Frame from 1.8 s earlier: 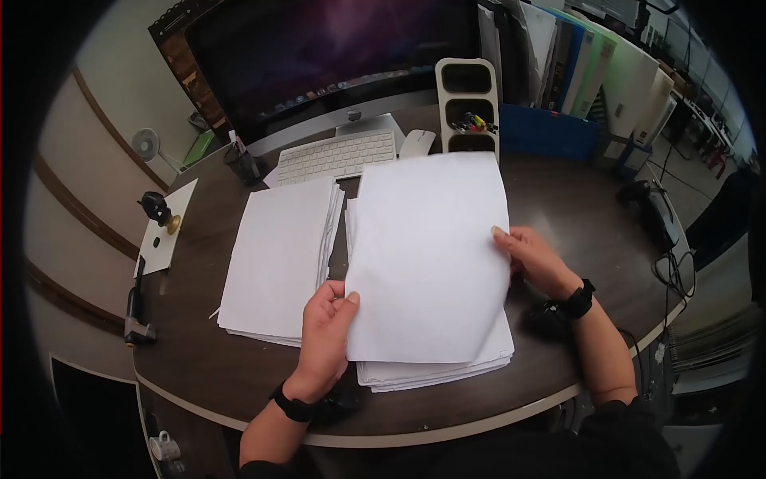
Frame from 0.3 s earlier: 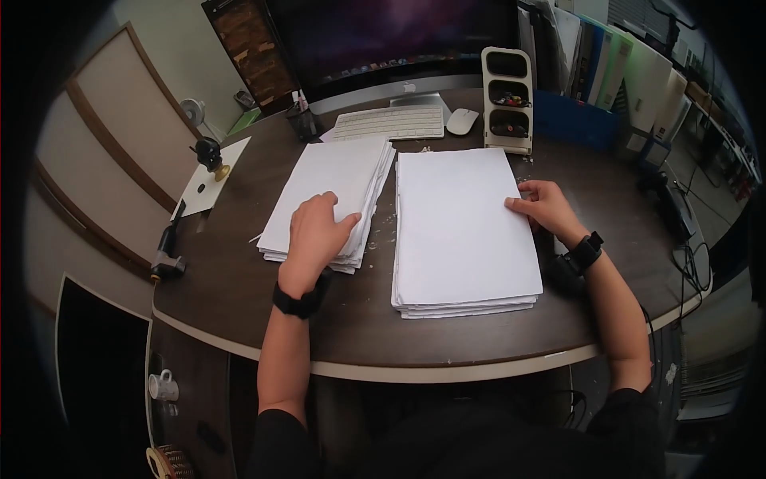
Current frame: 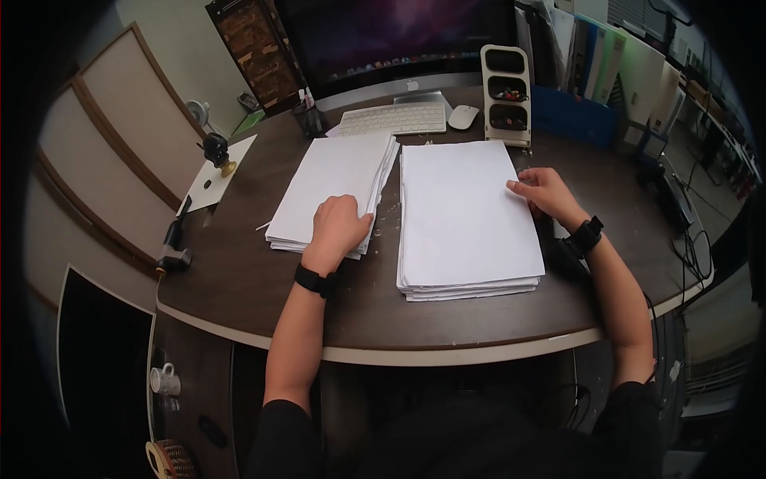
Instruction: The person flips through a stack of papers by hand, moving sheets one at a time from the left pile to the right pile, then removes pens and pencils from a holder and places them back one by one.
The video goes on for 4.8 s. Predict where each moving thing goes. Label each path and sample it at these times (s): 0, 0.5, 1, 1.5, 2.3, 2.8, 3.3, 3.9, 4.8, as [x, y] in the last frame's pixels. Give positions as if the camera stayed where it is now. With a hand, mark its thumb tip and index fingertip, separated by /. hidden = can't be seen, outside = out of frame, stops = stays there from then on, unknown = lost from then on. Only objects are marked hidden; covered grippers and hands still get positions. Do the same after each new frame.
blank off-white paper sheet: [332, 183] [328, 174] [353, 88] [465, 185] [468, 211] stops
left hand: [371, 216]/[348, 219] [332, 190]/[329, 195] [311, 149]/[317, 148] [411, 207]/[414, 210] [421, 231]/[398, 242] [379, 190]/[367, 212] [375, 220]/[351, 219] [369, 208]/[355, 216] [378, 207]/[362, 194]
right hand: [509, 184]/[516, 185] [514, 178]/[522, 188] [513, 172]/[519, 181] [506, 190]/[507, 188] [513, 204]/[538, 216] [510, 193]/[537, 216] [508, 190]/[533, 218] [506, 195]/[533, 221] [516, 178]/[540, 208]

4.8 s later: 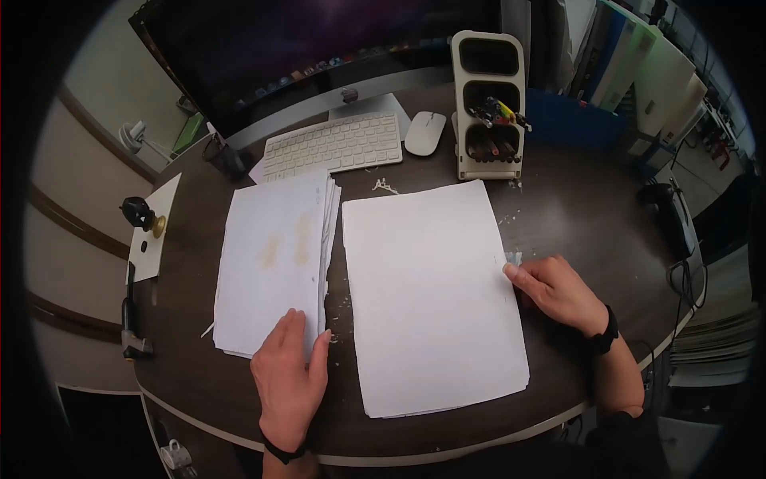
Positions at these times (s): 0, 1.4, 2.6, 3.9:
stained paper sheet: [273, 257] [263, 268] [417, 252] [433, 302]
left hand: [324, 334]/[300, 315] [315, 322]/[297, 329] [317, 343]/[324, 334] [375, 355]/[360, 338]
right hand: [509, 266]/[537, 296] [502, 285]/[528, 306] [510, 331]/[506, 301] [489, 312]/[520, 308]

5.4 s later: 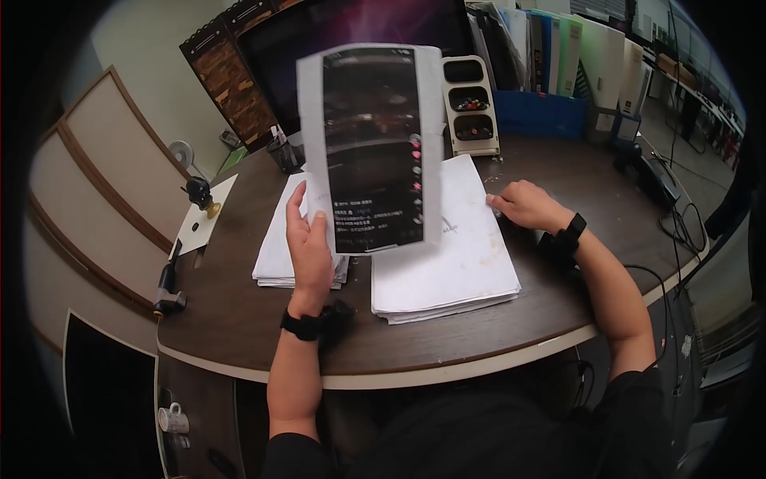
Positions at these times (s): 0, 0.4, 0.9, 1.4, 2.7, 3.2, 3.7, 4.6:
sheet with dark phone screenshot print: [369, 150] [433, 218] [439, 230] [438, 232] stops
small paper scrap: hidden hidden [520, 269] [520, 269] [513, 262] [517, 261] [526, 239] hidden
left hand: [323, 213]/[310, 181] [379, 242]/[387, 229] [396, 249]/[398, 258] [389, 249]/[389, 262] [383, 278]/[387, 270] [383, 279]/[387, 271] [383, 280]/[387, 273] [347, 237]/[334, 241]
right hand: [490, 198]/[512, 212] [486, 179]/[483, 195] [483, 210]/[479, 190] [486, 209]/[487, 193] [523, 269]/[529, 270] [531, 266]/[536, 267] [543, 247]/[547, 249] [490, 192]/[514, 216]

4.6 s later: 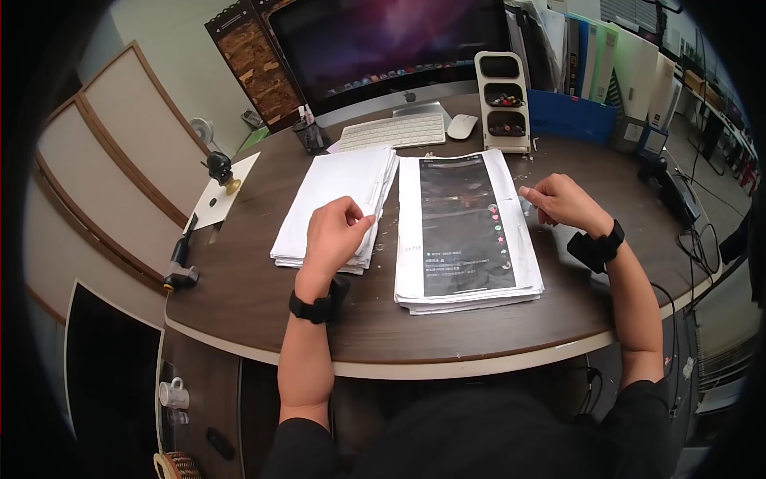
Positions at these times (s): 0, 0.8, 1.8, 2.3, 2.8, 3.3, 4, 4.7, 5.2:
sheet with blue infographic print: [330, 194] [329, 198] [324, 193] [400, 126] [458, 220] [461, 221] stops
sheet with handwritten number columns: hidden hidden hidden [334, 202] [334, 202] [334, 202] [334, 202] [334, 202] [381, 107]
left hand: [375, 222]/[361, 225] [349, 230]/[346, 232] [337, 207]/[336, 204] [355, 201]/[355, 168] [413, 244]/[416, 234] [417, 235]/[416, 240] [359, 196]/[342, 199] [364, 215]/[354, 223] [346, 177]/[342, 155]
right hand: [522, 190]/[543, 217] [510, 225]/[532, 228] [508, 225]/[533, 228] [507, 220]/[531, 230] [512, 217]/[532, 229] [517, 196]/[530, 219] [511, 207]/[531, 226] [508, 214]/[529, 221] [508, 215]/[529, 221]

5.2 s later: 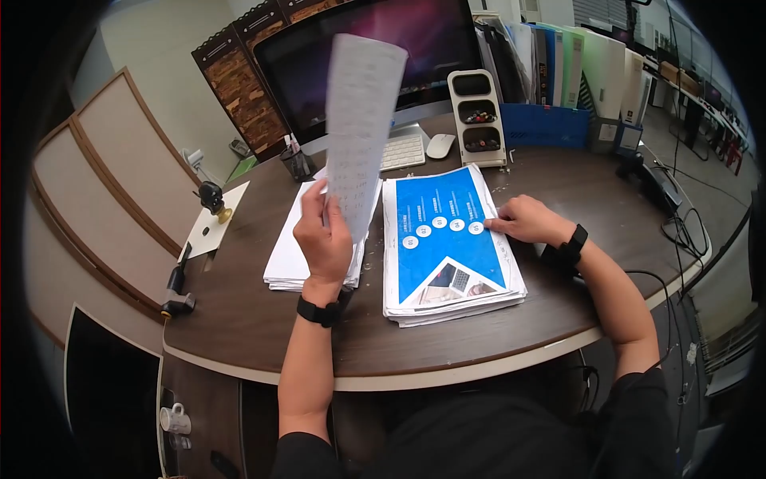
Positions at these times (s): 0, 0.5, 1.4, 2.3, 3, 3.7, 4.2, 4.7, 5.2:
sheet with handwritten number columns: [359, 134] [446, 226] [445, 239] stops
blank white paper sheet: [287, 245] [287, 245] [287, 245] [287, 245] [287, 245] [287, 245] [318, 215] [347, 124] [405, 164]
left hand: [331, 200]/[326, 180] [391, 241]/[395, 231] [400, 260]/[396, 252] [353, 230]/[337, 235] [358, 240]/[342, 244] [344, 236]/[342, 241] [344, 229]/[340, 234] [319, 201]/[321, 190] [369, 218]/[372, 206]

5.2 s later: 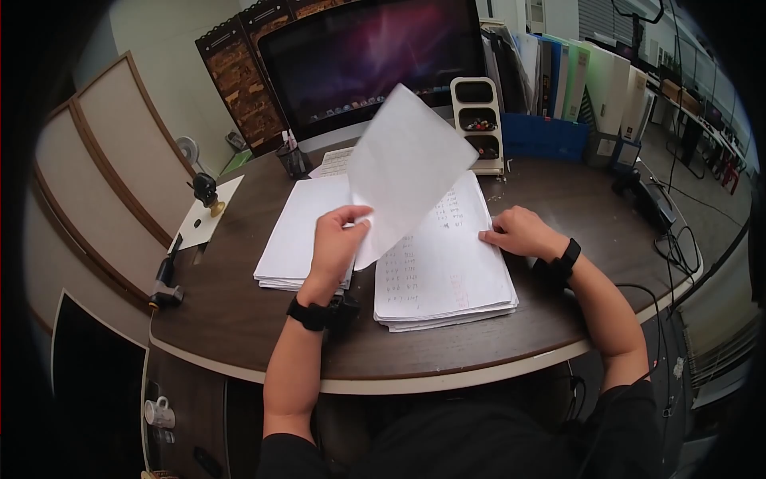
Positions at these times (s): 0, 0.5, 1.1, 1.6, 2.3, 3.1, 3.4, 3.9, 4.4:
blank white paper sheet: [405, 168] [439, 239] [438, 242] [438, 247] [438, 247] [438, 247] hidden hidden hidden
white sheet with short handwritten note: [299, 228] [299, 228] [299, 228] [299, 228] [311, 219] [433, 146] [442, 213] [448, 235] [446, 239]
left hand: [364, 220]/[367, 209] [390, 261]/[389, 250] [388, 266]/[387, 258] [351, 227]/[341, 229] [345, 240]/[331, 248] [343, 199]/[349, 198] [385, 225]/[385, 212] [388, 239]/[381, 214] [377, 246]/[378, 230]
right hand: [484, 236]/[503, 238] [491, 231]/[503, 235] [481, 221]/[507, 239] [481, 228]/[504, 239] [479, 228]/[504, 238] [483, 198]/[485, 182] [483, 216]/[483, 215] [487, 229]/[491, 215] [491, 233]/[504, 229]

